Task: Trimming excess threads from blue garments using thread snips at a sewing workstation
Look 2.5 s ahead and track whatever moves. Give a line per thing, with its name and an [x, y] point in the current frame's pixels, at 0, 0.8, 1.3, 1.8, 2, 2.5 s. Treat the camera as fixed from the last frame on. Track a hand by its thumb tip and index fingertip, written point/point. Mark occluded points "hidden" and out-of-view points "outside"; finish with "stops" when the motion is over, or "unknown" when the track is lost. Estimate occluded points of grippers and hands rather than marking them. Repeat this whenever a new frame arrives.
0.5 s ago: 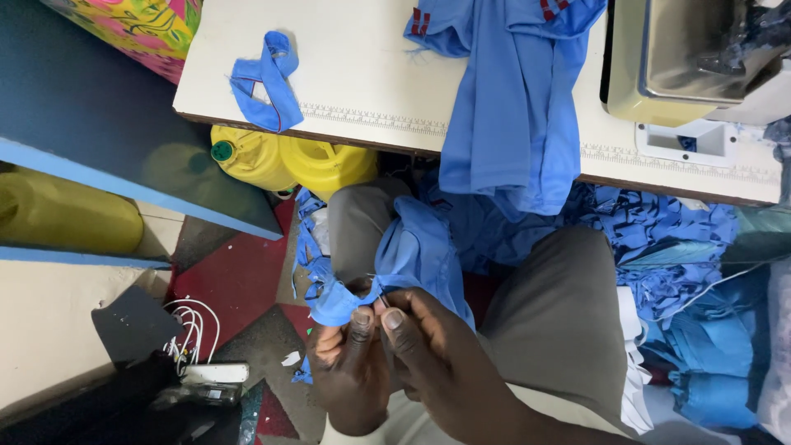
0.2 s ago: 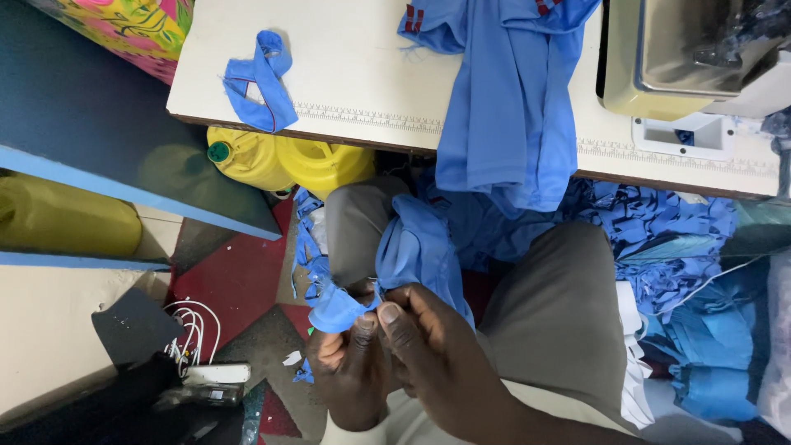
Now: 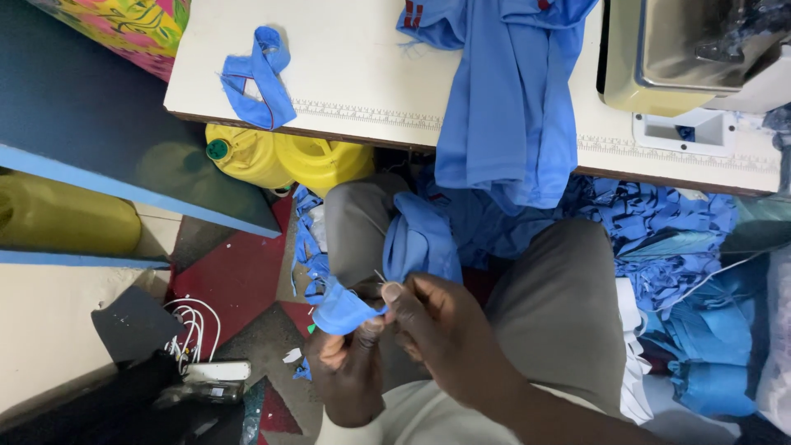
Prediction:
blue fabric strip: [342, 310] [338, 275] [221, 291] [260, 300] [256, 292] [206, 311]
thread snips: [388, 284] [390, 279] [416, 289] [444, 242] [467, 225] [481, 216]
crumpled blue garment with red stripes: [421, 244] [414, 236] [402, 250] [430, 267] [439, 271] [439, 271]
left hand: [377, 315]/[381, 305] [358, 278]/[366, 273] [179, 289]/[196, 286] [239, 286]/[254, 286] [252, 288]/[263, 284] [179, 308]/[203, 310]
right hand: [388, 290]/[397, 325] [376, 289]/[385, 288] [397, 296]/[401, 300] [424, 261]/[431, 259] [449, 243]/[449, 236] [462, 234]/[462, 230]

